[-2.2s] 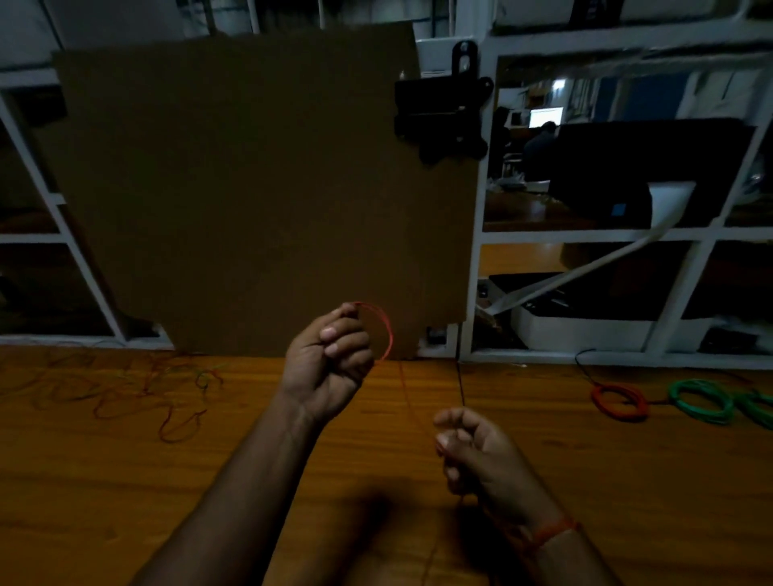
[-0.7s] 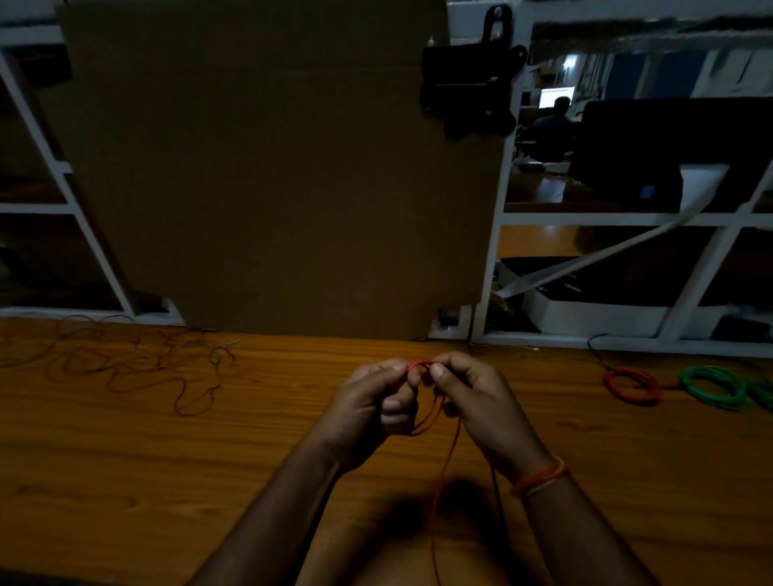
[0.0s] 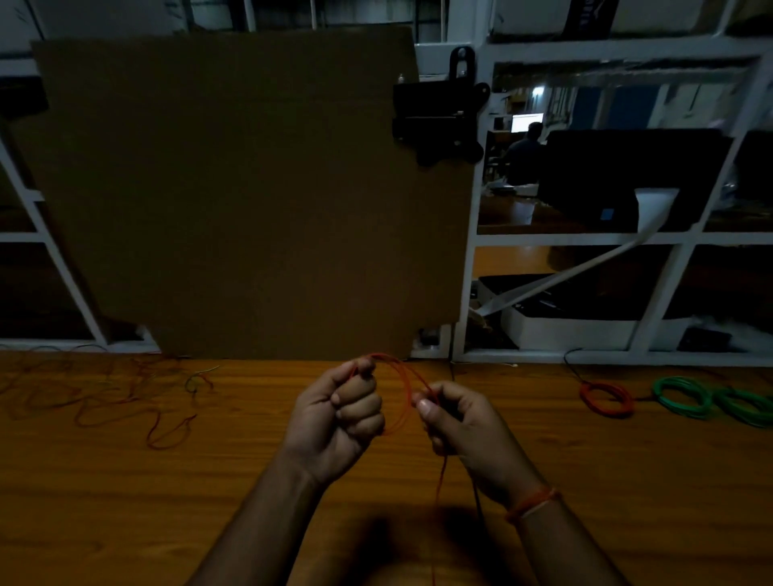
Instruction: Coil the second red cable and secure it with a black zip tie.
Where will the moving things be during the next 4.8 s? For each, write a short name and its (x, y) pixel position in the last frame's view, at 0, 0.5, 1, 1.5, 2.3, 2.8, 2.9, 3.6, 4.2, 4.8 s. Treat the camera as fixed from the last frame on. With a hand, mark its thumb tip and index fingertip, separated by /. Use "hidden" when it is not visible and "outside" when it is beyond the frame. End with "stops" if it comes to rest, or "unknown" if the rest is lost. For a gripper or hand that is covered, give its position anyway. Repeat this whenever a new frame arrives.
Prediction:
red cable: (386, 389) (333, 349) (348, 361) (302, 359) (392, 442) (407, 448) (400, 439) (308, 392) (353, 437) (378, 441)
left hand: (364, 362)/(375, 366) (293, 338)/(302, 328) (310, 342)/(318, 343) (267, 345)/(264, 340) (380, 406)/(395, 430) (389, 414)/(400, 436) (378, 408)/(388, 425) (273, 373)/(279, 366) (342, 397)/(367, 403) (358, 401)/(385, 425)
right hand: (420, 401)/(413, 407) (443, 446)/(436, 447) (426, 427)/(427, 442) (439, 459)/(436, 458) (419, 409)/(414, 401) (426, 395)/(419, 399) (421, 402)/(415, 408) (455, 482)/(455, 473) (398, 425)/(390, 422) (404, 395)/(399, 387)

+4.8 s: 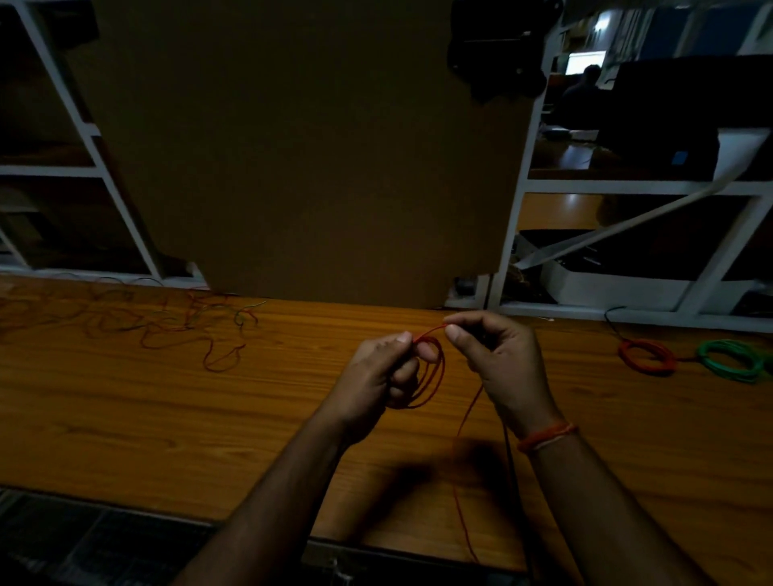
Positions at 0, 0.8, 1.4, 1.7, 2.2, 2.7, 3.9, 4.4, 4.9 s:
red cable: (424, 369) (433, 364) (349, 304) (369, 318) (408, 353) (426, 358) (367, 296) (414, 342) (418, 347)
left hand: (407, 331)/(431, 355) (411, 328)/(422, 343) (312, 290)/(319, 290) (333, 298)/(345, 302) (403, 327)/(413, 348) (402, 313)/(431, 347) (332, 270)/(340, 269) (410, 306)/(431, 327) (405, 312)/(434, 336)
right hand: (450, 329)/(446, 321) (448, 318)/(450, 347) (469, 396)/(467, 395) (474, 370)/(473, 386) (443, 343)/(441, 364) (447, 311)/(440, 313) (472, 402)/(467, 395) (448, 317)/(436, 319) (444, 303)/(436, 302)

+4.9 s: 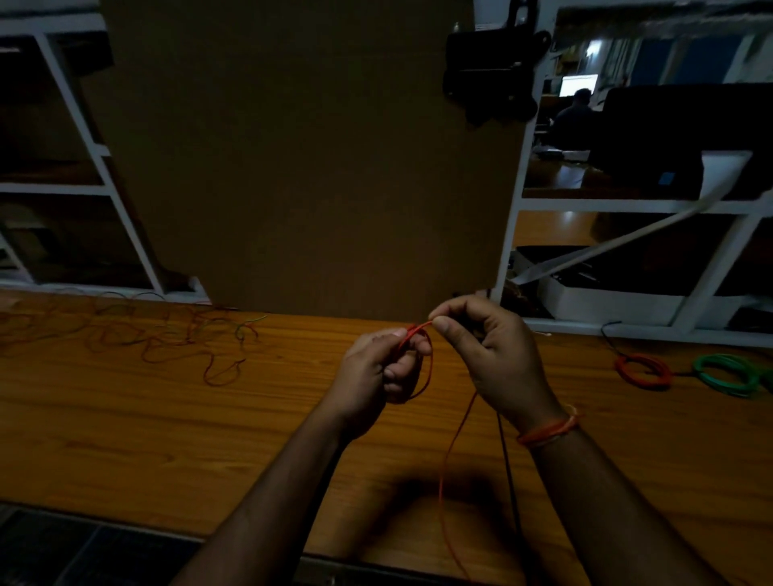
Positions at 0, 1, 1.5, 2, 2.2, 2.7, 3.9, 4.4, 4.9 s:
red cable: (415, 360) (381, 354) (389, 378) (444, 466) (460, 484) (432, 458) (372, 409) (423, 393) (379, 360)
left hand: (402, 326)/(430, 349) (362, 317)/(369, 339) (365, 345)/(373, 373) (401, 426)/(424, 467) (426, 430)/(451, 475) (399, 405)/(416, 424) (355, 368)/(360, 394) (404, 355)/(404, 373) (348, 338)/(352, 344)
right hand: (440, 317)/(433, 316) (440, 406)/(436, 412) (443, 423)/(437, 433) (550, 516)/(544, 510) (588, 515)/(589, 520) (516, 521)/(495, 520) (388, 375)/(386, 379) (437, 366)/(432, 365) (494, 418)/(487, 413)

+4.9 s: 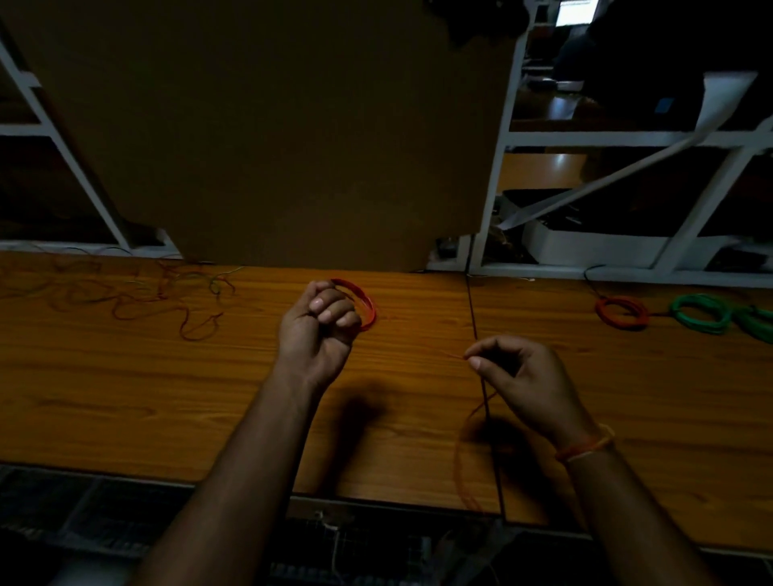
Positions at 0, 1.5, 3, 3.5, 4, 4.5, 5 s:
red cable: (355, 306) (417, 354) (379, 360) (379, 358) (390, 362) (349, 326) (369, 348)
left hand: (322, 285)/(325, 290) (397, 318)/(415, 342) (368, 326)/(385, 349) (369, 331)/(384, 366) (366, 328)/(375, 359) (312, 298)/(332, 305) (356, 309)/(382, 326)
right hand: (473, 359)/(466, 355) (430, 315)/(434, 345) (405, 360)/(398, 362) (407, 337)/(399, 332) (428, 343)/(418, 355) (422, 423)/(419, 429) (395, 380)/(398, 392)

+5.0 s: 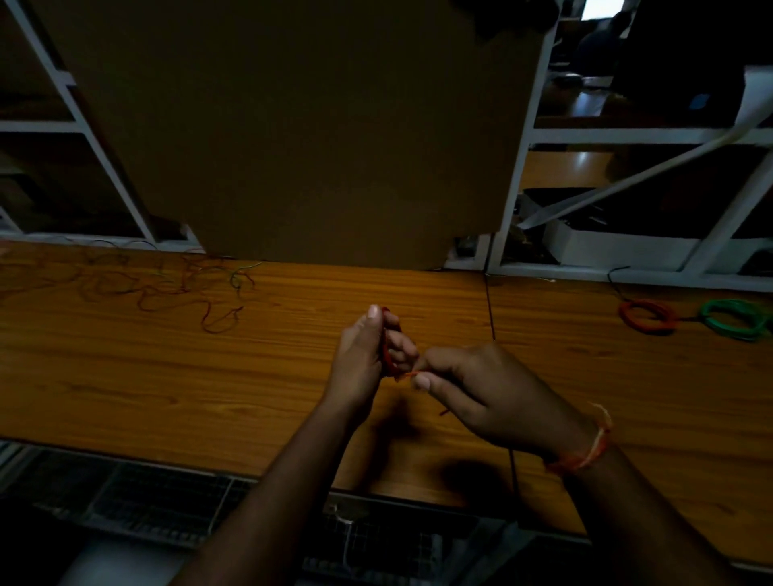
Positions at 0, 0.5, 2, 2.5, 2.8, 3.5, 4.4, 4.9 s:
red cable: (389, 346) (413, 344) (441, 353) (453, 354) (483, 363) (625, 373) outside outside
left hand: (376, 306)/(402, 323) (403, 312)/(431, 352) (412, 319)/(421, 352) (420, 318)/(438, 346) (452, 329)/(459, 338) (606, 330)/(603, 335) outside outside
right hand: (415, 378)/(418, 390) (432, 324)/(431, 331) (475, 328)/(463, 329) (480, 341)/(471, 309) (508, 347)/(496, 322) (649, 362)/(650, 347) outside outside

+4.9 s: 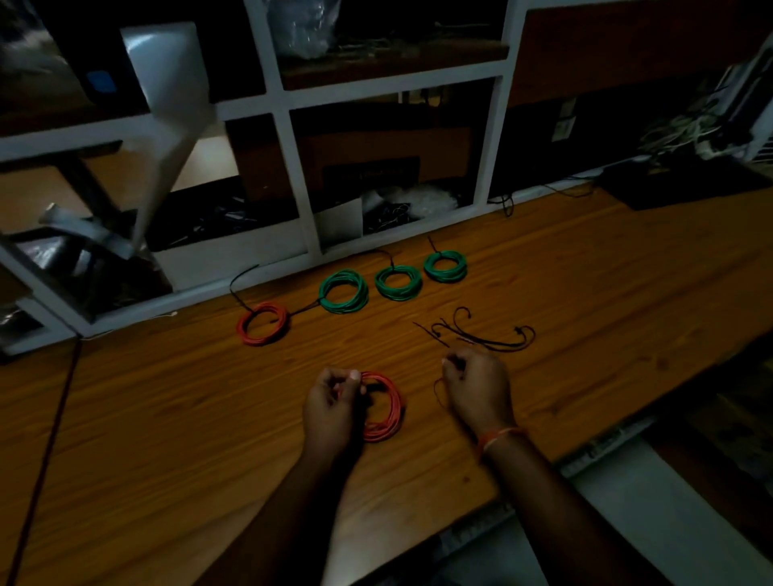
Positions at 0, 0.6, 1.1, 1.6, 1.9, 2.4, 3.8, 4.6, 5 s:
red cable: (376, 406) (375, 402) (372, 403) (373, 407) (374, 408) (376, 413) (374, 418) stops
black zip tie: (447, 347) (431, 319) (401, 388) (386, 391) (383, 381) (391, 350) (371, 368) (367, 372) (375, 376)
left hand: (355, 374)/(356, 381) (355, 372)/(355, 378) (352, 371)/(351, 379) (357, 370)/(364, 378) (360, 370)/(361, 379) (363, 371)/(365, 392) (367, 371)/(369, 388) (365, 373)/(372, 390) (373, 374)/(373, 395)
right hand: (447, 356)/(443, 351) (435, 335)/(430, 341) (384, 399)/(383, 397) (386, 393)/(379, 388) (376, 384)/(376, 381) (395, 358)/(394, 343) (377, 369)/(375, 366) (368, 370)/(373, 372) (366, 355)/(370, 365)

